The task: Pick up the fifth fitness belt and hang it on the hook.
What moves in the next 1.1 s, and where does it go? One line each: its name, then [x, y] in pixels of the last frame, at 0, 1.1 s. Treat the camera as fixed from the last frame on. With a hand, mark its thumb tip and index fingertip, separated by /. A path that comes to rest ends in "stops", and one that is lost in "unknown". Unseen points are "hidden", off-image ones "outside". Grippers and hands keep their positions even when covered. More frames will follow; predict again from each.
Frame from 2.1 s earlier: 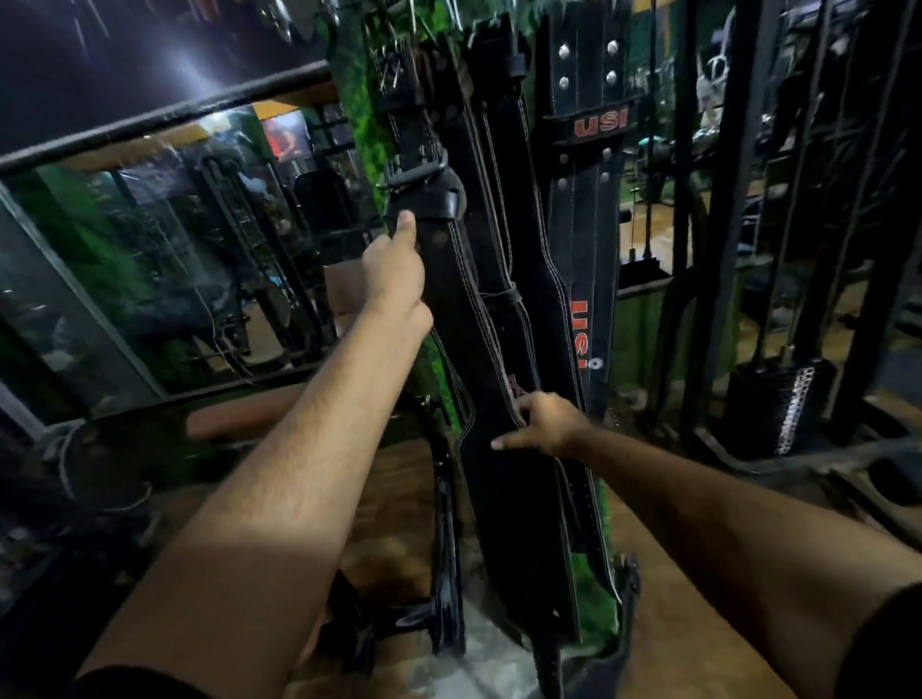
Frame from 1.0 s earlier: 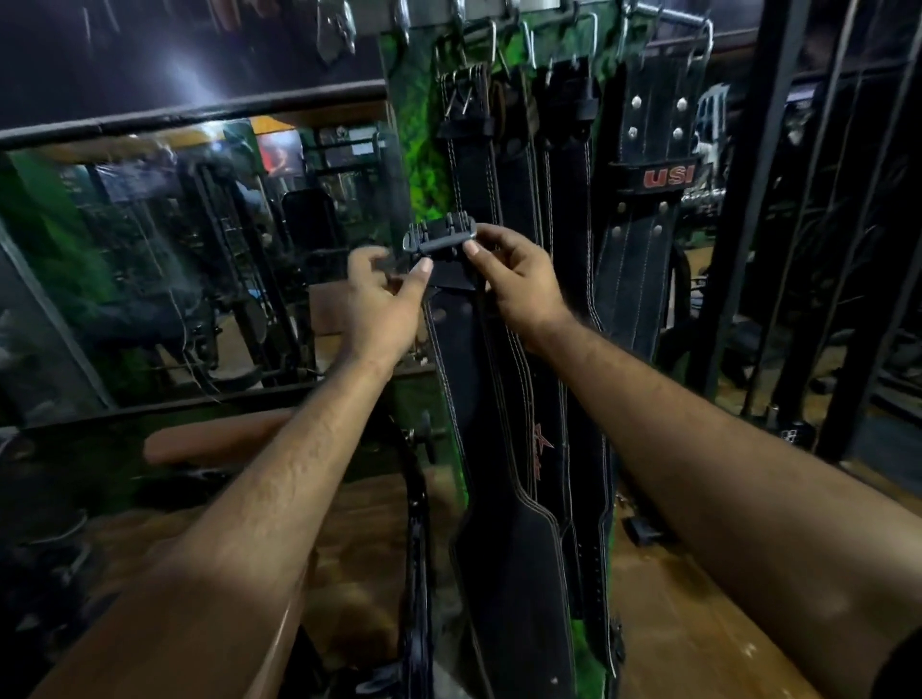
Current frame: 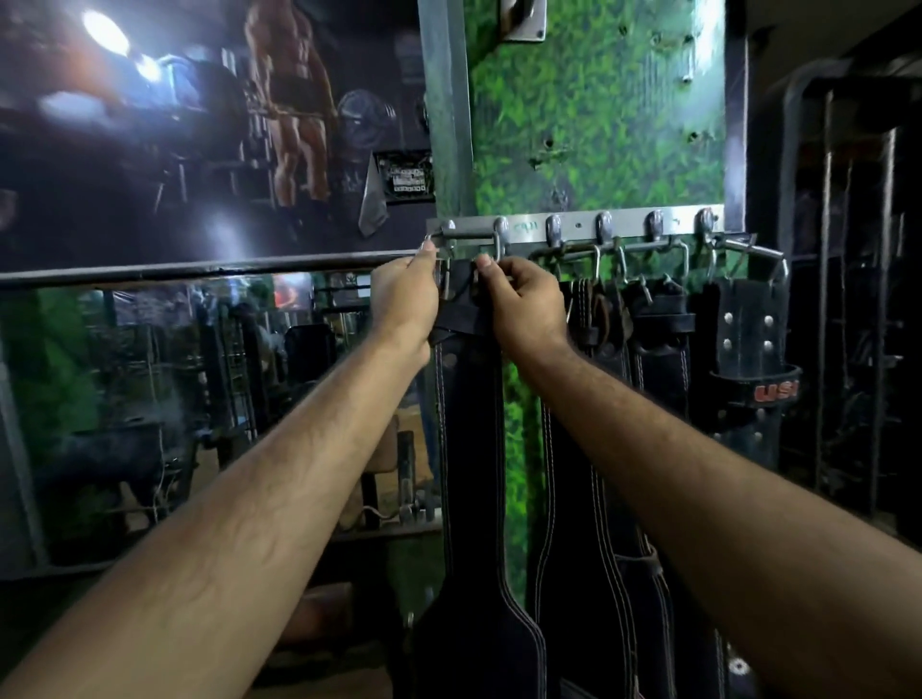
black leather weightlifting belt: [474, 598] [477, 694]
left hand: [433, 242]/[443, 264] [474, 515]/[468, 537]
right hand: [480, 253]/[479, 289] [467, 540]/[473, 566]

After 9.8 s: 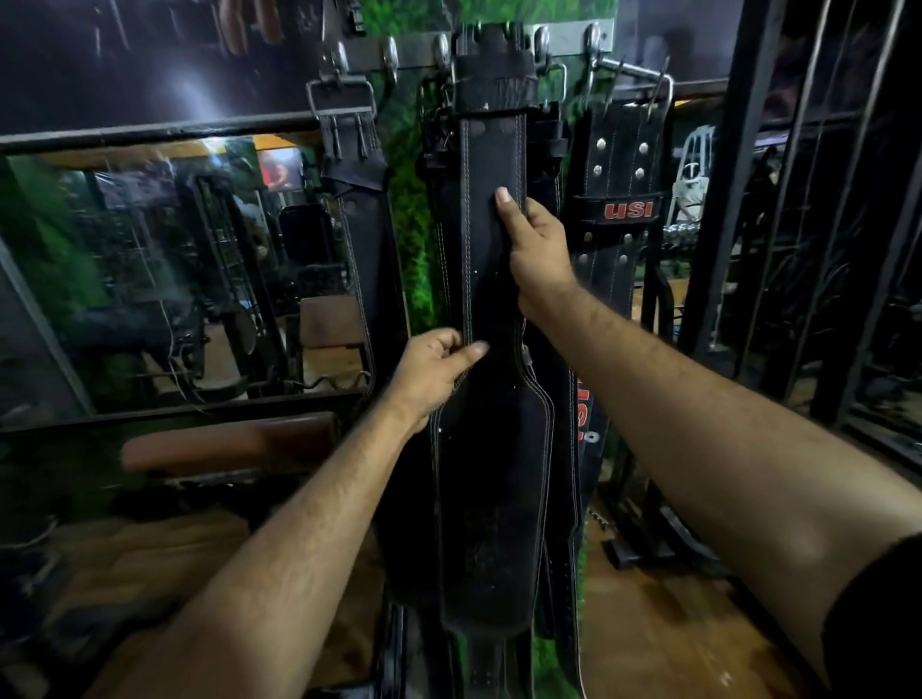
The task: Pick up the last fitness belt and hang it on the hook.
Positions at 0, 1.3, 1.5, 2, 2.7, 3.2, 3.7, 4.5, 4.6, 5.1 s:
black leather weightlifting belt with white specks: [494, 411] [519, 468] [516, 481] [495, 489] [467, 476] [442, 512] [426, 480] [435, 389] [431, 387] [420, 382]
left hand: [483, 349]/[460, 361] [480, 248]/[488, 264] [477, 261]/[483, 270] [451, 258]/[444, 268] [416, 270]/[421, 267] [432, 316]/[420, 297] [379, 199]/[370, 214] [370, 82]/[369, 113] [368, 73]/[356, 104] [370, 113]/[379, 113]
right hand: [496, 200]/[484, 215] [495, 293]/[489, 308] [483, 336]/[484, 343] [474, 465]/[485, 460] [447, 408]/[465, 428] [441, 259]/[444, 258] [418, 239]/[423, 211] [427, 82]/[438, 127] [424, 78]/[429, 119] [417, 99]/[428, 101]

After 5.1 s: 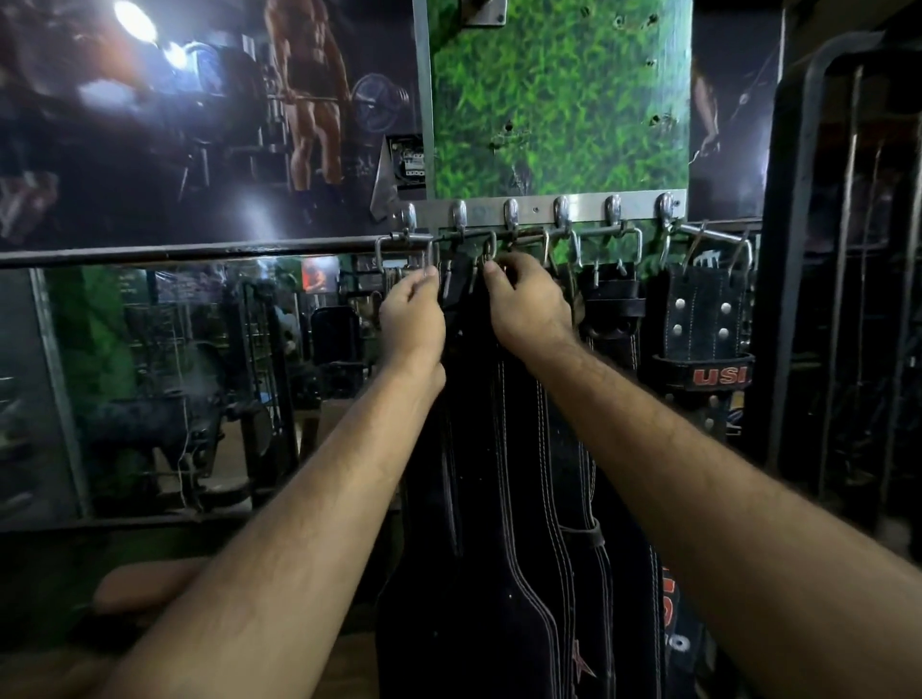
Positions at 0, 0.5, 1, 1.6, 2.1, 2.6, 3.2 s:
black leather weightlifting belt with white specks: [475, 584] [493, 627] [483, 623] [492, 676] outside outside outside
left hand: [439, 271]/[447, 270] [471, 440]/[475, 448] [471, 615]/[459, 596] outside outside outside outside
right hand: [490, 259]/[497, 259] [480, 452]/[509, 480] [496, 647]/[507, 620] outside outside outside outside

